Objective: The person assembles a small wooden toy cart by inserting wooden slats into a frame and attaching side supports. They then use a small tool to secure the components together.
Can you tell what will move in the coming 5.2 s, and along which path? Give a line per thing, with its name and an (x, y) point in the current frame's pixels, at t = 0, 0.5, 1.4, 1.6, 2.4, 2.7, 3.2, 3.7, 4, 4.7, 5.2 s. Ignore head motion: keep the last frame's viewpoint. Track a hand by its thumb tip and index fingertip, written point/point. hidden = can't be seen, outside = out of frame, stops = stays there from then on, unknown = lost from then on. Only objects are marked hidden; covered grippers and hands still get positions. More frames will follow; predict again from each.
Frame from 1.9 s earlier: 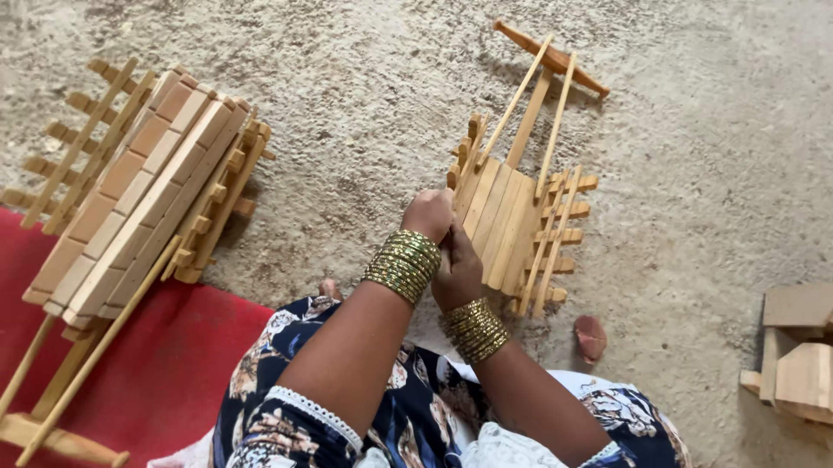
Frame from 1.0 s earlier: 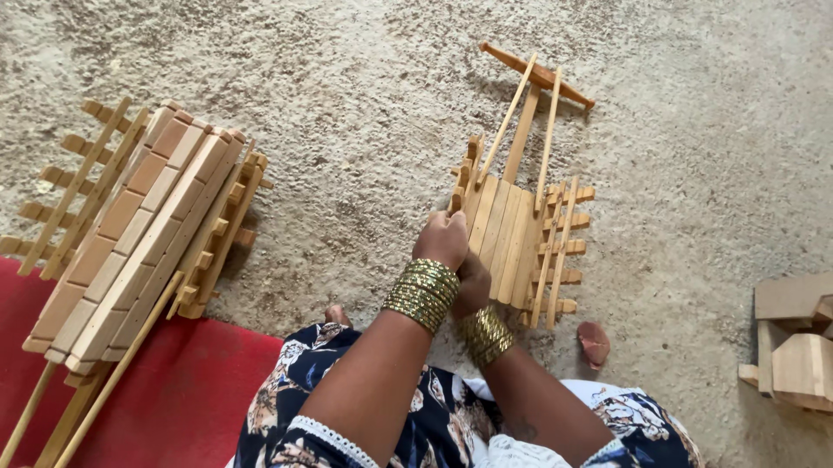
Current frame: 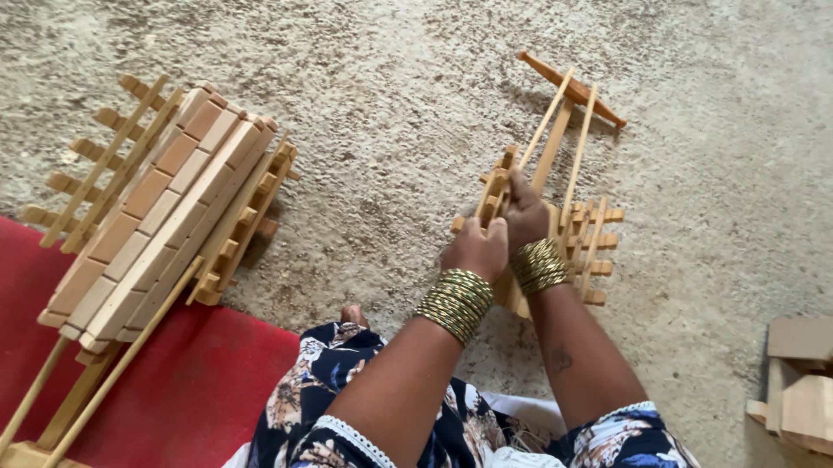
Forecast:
empty wooden toy cart with orange yoke: (523, 241) (527, 244) (527, 247) (531, 244) (530, 245) (527, 241) (533, 246) (529, 243) (531, 245) (529, 244) (537, 252)
left hand: (498, 221)/(475, 223) (481, 220)/(468, 228) (497, 242)/(473, 226) (499, 241)/(474, 226) (510, 246)/(475, 223) (513, 248)/(471, 224) (513, 248)/(475, 228) (489, 219)/(487, 226) (484, 222)/(484, 223) (486, 213)/(484, 219) (503, 241)/(461, 216)
right hand: (504, 182)/(498, 168) (485, 300)/(471, 275) (571, 217)/(555, 208) (573, 217)/(583, 223) (572, 226)/(576, 229) (566, 293)/(571, 285) (568, 285)/(571, 281) (532, 263)/(523, 247) (476, 252)/(489, 220) (483, 302)/(473, 285) (619, 276)/(612, 260)

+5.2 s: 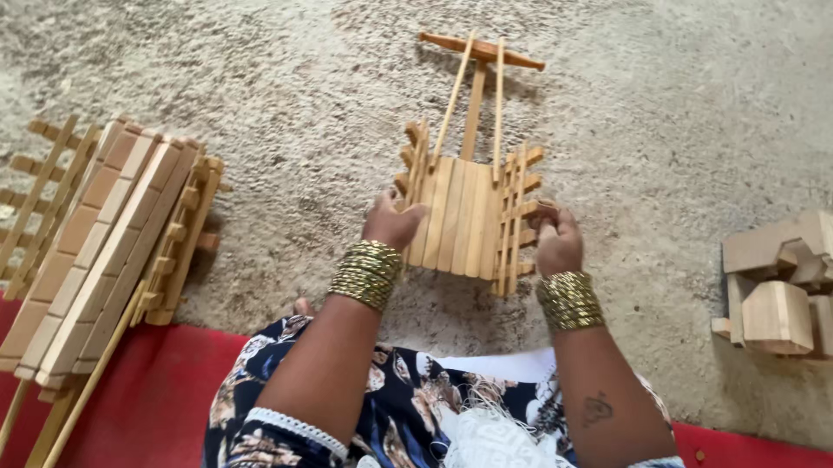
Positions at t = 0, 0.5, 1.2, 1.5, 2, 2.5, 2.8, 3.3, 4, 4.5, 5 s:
empty wooden toy cart with orange yoke: (461, 213) (465, 216) (409, 186) (390, 180) (387, 196) (386, 155) (375, 170) (371, 183) stops
small piece of brown sandpaper: (544, 211) (547, 212) (533, 191) (579, 182) hidden hidden hidden hidden hidden hidden hidden
left hand: (424, 209)/(385, 193) (475, 286)/(449, 294) (389, 214)/(371, 209) (333, 197)/(334, 183) (332, 174)/(336, 164) (247, 147)/(305, 140) (259, 173)/(283, 175) (288, 174)/(262, 163) (438, 253)/(425, 237) stops
right hand: (547, 221)/(539, 208) (526, 208)/(535, 207) (534, 203)/(535, 194) (579, 186)/(588, 181) (523, 233)/(506, 215) (492, 221)/(485, 200) (481, 229)/(474, 208) (461, 228)/(461, 204) (503, 240)/(502, 216) (481, 240)/(476, 235) (522, 243)/(518, 226)

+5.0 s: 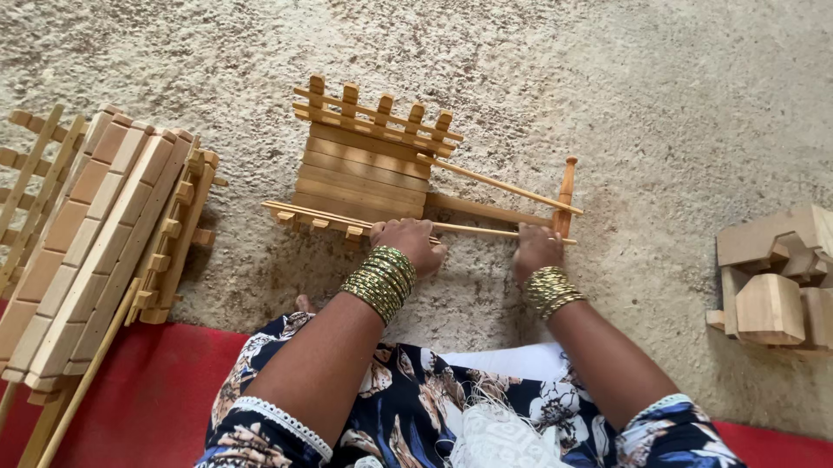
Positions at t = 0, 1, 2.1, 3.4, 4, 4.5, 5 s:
small piece of brown sandpaper: hidden (518, 240) (456, 177) hidden hidden hidden hidden
right hand: (524, 238)/(519, 220) (526, 239)/(536, 253) (457, 179)/(463, 140) (523, 218)/(524, 224) (468, 213)/(459, 215) (562, 214)/(552, 209) (568, 231)/(557, 222)

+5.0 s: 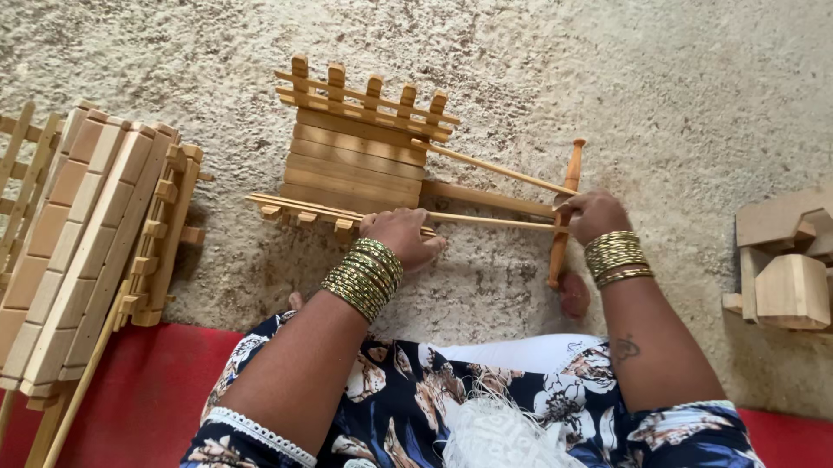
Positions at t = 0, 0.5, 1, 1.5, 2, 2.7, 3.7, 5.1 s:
small piece of brown sandpaper: hidden (566, 187) (572, 163) (555, 233) hidden hidden (449, 188) (338, 194)
left hand: (444, 243)/(422, 217) (445, 241)/(421, 211) (444, 241)/(421, 212) (439, 242)/(413, 213) (439, 242)/(414, 216) (428, 219)/(406, 196) (272, 159)/(256, 160) (273, 165)/(265, 163)
right hand: (573, 216)/(561, 207) (585, 191)/(570, 185) (577, 173)/(567, 163) (560, 244)/(558, 240) (548, 295)/(539, 291) (529, 273)/(515, 260) (458, 203)/(448, 191) (345, 216)/(335, 175)

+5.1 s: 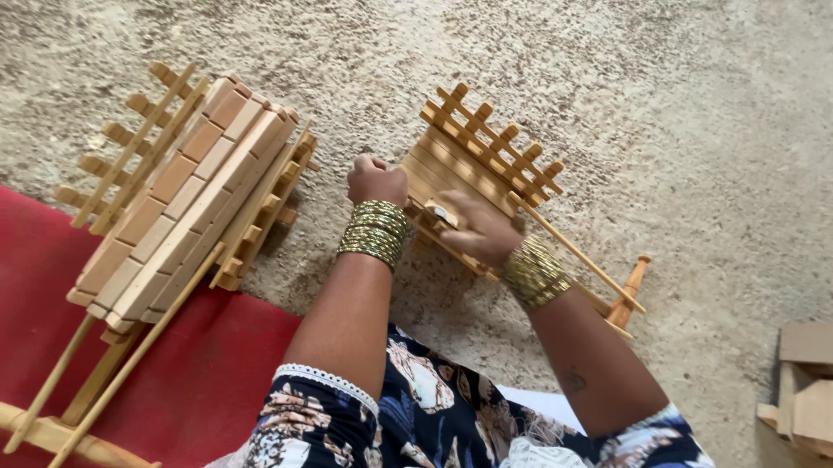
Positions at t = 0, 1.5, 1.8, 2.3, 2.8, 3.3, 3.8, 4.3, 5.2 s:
left hand: (392, 174)/(384, 171) (395, 155)/(383, 167) (388, 144)/(383, 163) (391, 144)/(384, 161) (401, 156)/(382, 158) (396, 163)/(381, 162) (407, 161)/(382, 159) (406, 167)/(381, 162) (404, 167)/(384, 161)
right hand: (446, 237)/(442, 197) (399, 180)/(393, 181) (437, 216)/(425, 213) (398, 180)/(394, 177) (486, 256)/(477, 249) (447, 252)/(429, 250) (406, 254)/(404, 242) (430, 277)/(428, 246) (422, 270)/(417, 249)

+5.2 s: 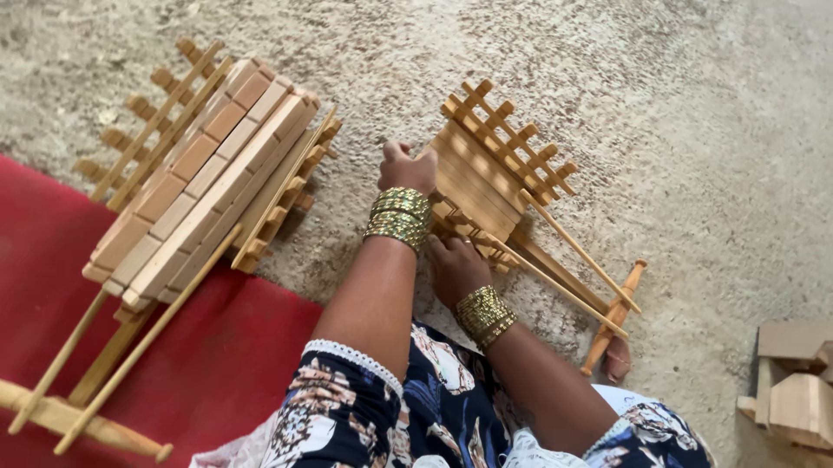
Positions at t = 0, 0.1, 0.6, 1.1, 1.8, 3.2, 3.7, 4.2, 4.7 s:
empty wooden toy cart with orange yoke: (475, 182) (477, 182) (497, 188) (523, 204) (670, 244) (666, 246) (646, 227) (681, 226) (691, 227)
small piece of brown sandpaper: hidden hidden hidden (685, 273) (703, 268) hidden hidden hidden hidden
left hand: (429, 157)/(407, 150) (430, 154)/(406, 149) (567, 254)/(568, 238) (591, 295)/(576, 286) (613, 164)/(611, 194) (652, 223)/(645, 204) (647, 215)/(642, 187) (664, 221)/(651, 184) (679, 240)/(658, 184)
right hand: (438, 259)/(434, 239) (450, 258)/(445, 244) (616, 323)/(606, 305) (672, 291)/(664, 297) (690, 291)/(695, 280) (681, 269)/(693, 244) (661, 248)/(679, 223) (636, 266)/(633, 234) (617, 269)/(609, 242)

